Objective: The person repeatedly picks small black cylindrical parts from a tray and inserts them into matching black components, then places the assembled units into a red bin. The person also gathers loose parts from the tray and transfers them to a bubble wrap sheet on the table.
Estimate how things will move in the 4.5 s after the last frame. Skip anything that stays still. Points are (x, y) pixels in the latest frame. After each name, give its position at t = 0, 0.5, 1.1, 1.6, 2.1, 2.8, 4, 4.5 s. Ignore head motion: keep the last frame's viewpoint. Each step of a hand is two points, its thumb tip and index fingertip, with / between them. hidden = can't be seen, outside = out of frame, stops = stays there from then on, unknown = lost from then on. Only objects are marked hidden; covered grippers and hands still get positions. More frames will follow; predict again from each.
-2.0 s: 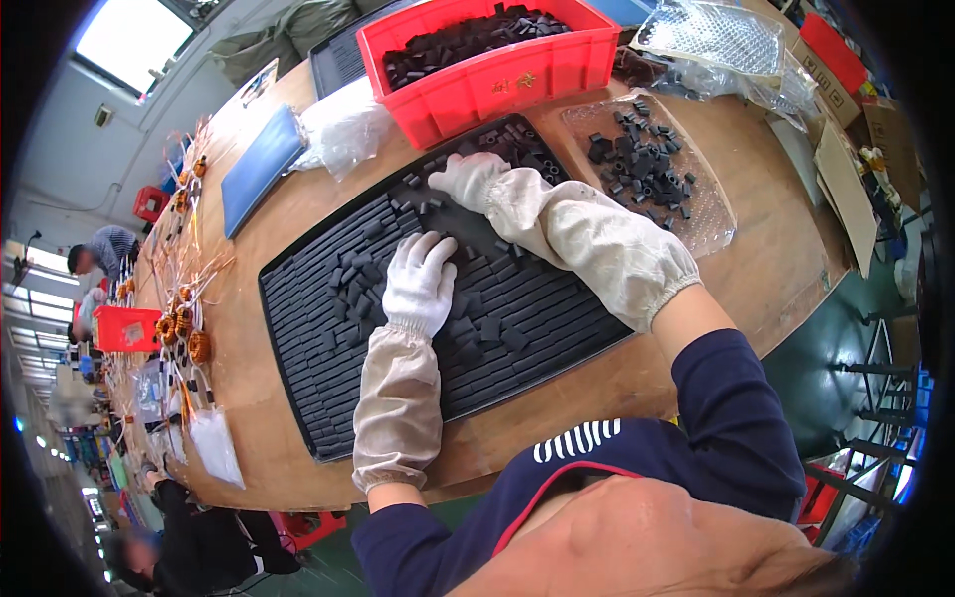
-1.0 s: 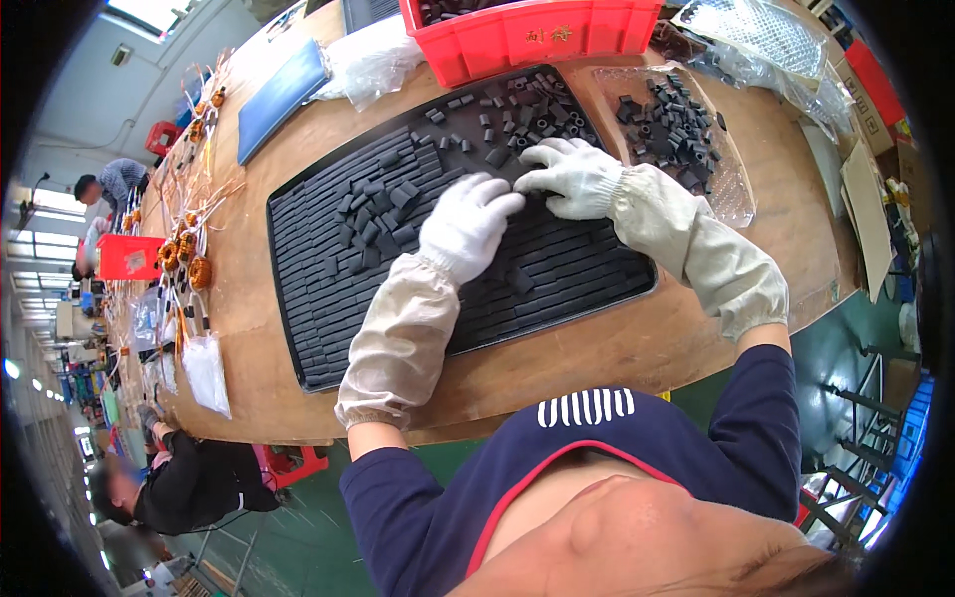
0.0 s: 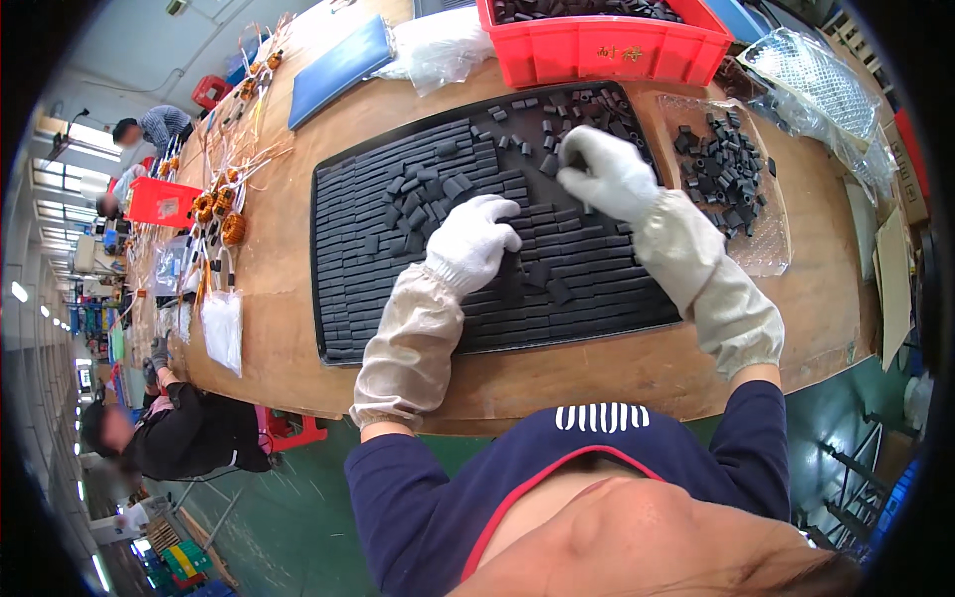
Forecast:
small black cylindrical part: hidden hidden (635, 216) (616, 243) (624, 236) (582, 215) (538, 189) (543, 196)
left hand: (497, 238)/(515, 236) (536, 171)/(522, 161) (591, 219)/(596, 207) (613, 259)/(615, 241) (607, 257)/(608, 246) (568, 229)/(566, 209) (538, 205)/(531, 191) (537, 212)/(532, 196)
right hand: (566, 173)/(564, 157) (682, 179)/(682, 163) (633, 227)/(636, 210) (637, 251)/(623, 237) (630, 243)/(629, 225) (649, 216)/(644, 203) (520, 120)/(493, 106) (507, 141)/(510, 131)

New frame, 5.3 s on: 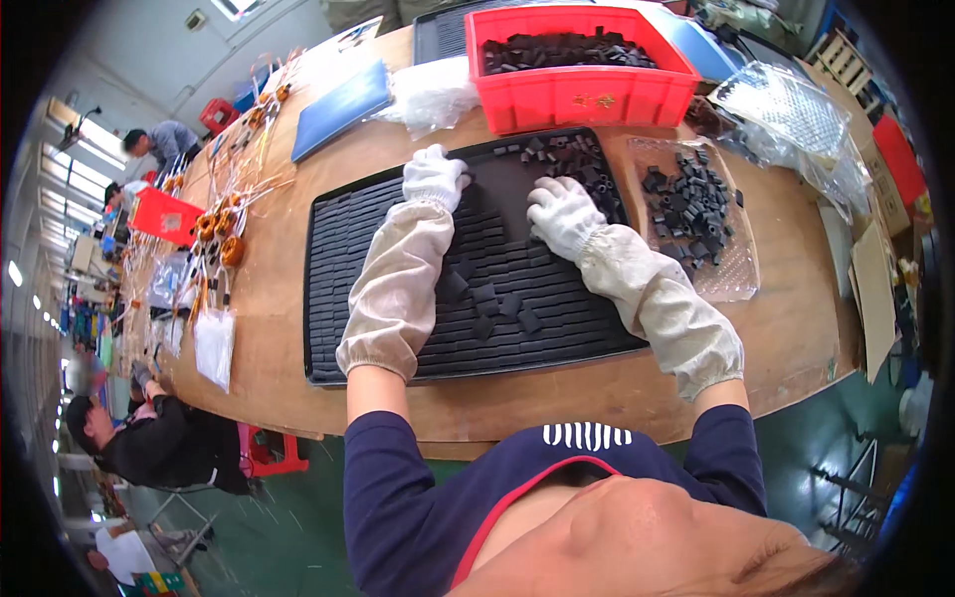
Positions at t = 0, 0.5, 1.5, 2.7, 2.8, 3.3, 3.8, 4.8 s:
left hand: (464, 182)/(461, 170) (533, 181)/(527, 165) (547, 216)/(560, 208) (564, 242)/(566, 230) (565, 241)/(566, 232) (538, 213)/(538, 195) (458, 177)/(453, 161) (467, 191)/(463, 170)
right hand: (538, 228)/(537, 219) (562, 244)/(566, 229) (587, 228)/(585, 215) (578, 236)/(582, 222) (582, 233)/(580, 221) (581, 233)/(582, 212) (583, 229)/(583, 210) (588, 220)/(587, 207)

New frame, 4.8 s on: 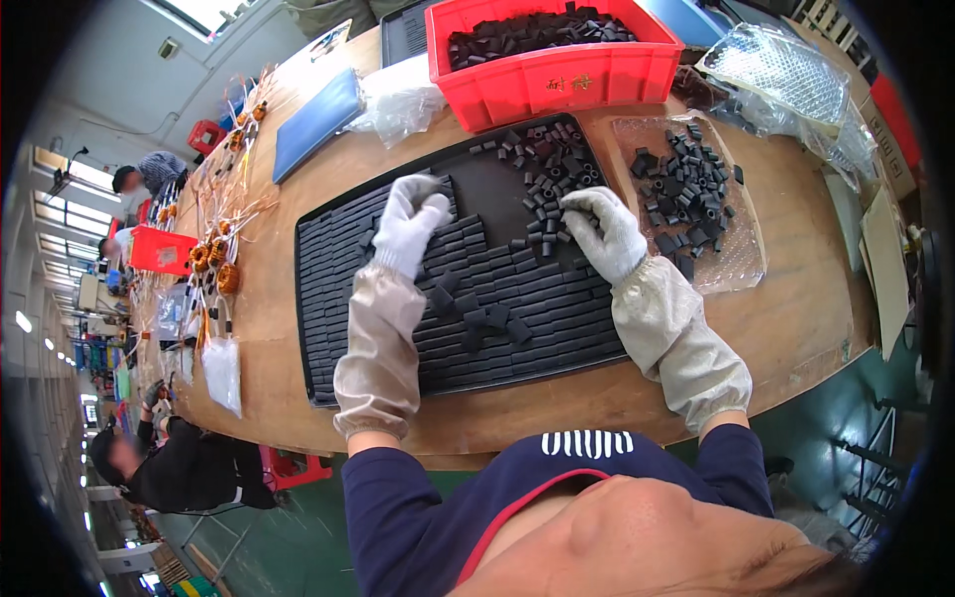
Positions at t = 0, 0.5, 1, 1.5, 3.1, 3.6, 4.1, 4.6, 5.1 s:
flat black component: hidden (505, 242) (514, 239) (538, 255) hidden hidden hidden hidden hidden
left hand: (440, 200)/(434, 178) (488, 235)/(498, 214) (498, 242)/(512, 217) (520, 253)/(534, 234) (427, 179)/(431, 163) (413, 188)/(430, 164) (442, 260)/(452, 240) (277, 297)/(244, 249) (159, 349)/(107, 318)
right hand: (571, 216)/(568, 202) (561, 193)/(560, 183) (544, 220)/(546, 207) (552, 259)/(547, 245) (553, 251)/(548, 239) (543, 248)/(546, 243) (732, 155)/(744, 131) (750, 163)/(748, 155) (756, 165)/(753, 158)

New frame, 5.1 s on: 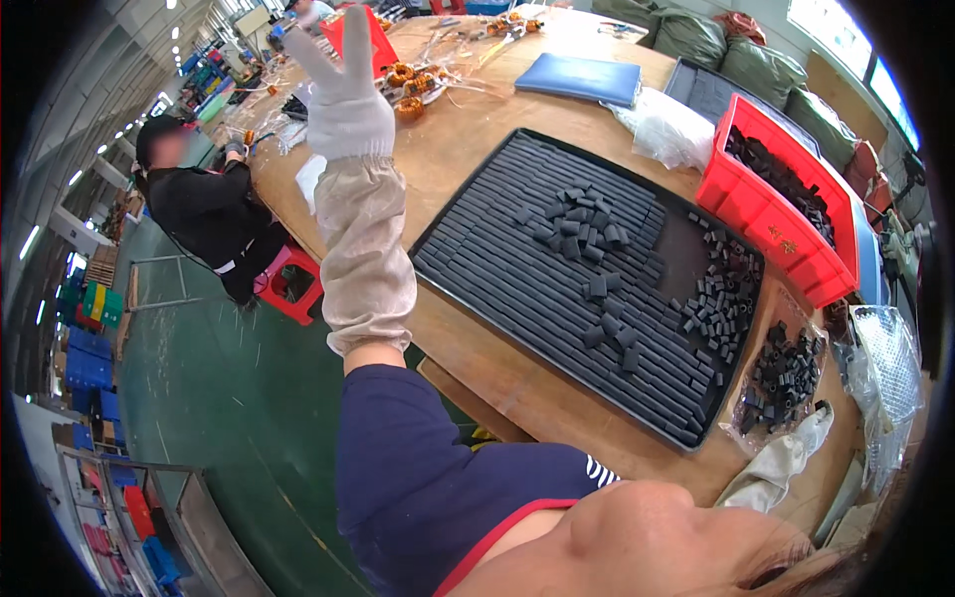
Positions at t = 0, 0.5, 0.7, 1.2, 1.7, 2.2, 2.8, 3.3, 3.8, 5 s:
left hand: (349, 87)/(353, 12) (543, 228)/(549, 235) (596, 261)/(599, 272) (694, 347)/(718, 321) (686, 321)/(689, 300) (687, 327)/(692, 311) (583, 263)/(599, 234) (523, 232)/(519, 193) (572, 240)/(581, 222) (705, 280)/(710, 272)
right hand: (823, 409)/(825, 403) (819, 408)/(819, 405) (822, 412)/(825, 407) (712, 328)/(717, 313) (741, 335)/(750, 313) (745, 327)/(752, 312) (745, 325)/(751, 306) (761, 324)/(766, 310) (742, 331)/(745, 320) (744, 311)/(747, 289)

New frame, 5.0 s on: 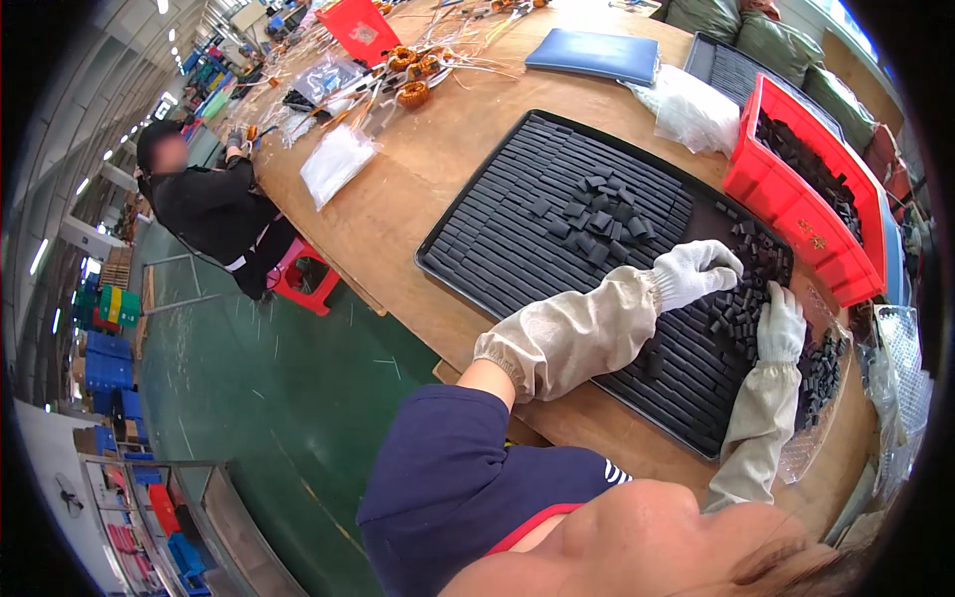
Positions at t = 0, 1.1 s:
left hand: (732, 279)/(737, 270) (458, 88)/outside

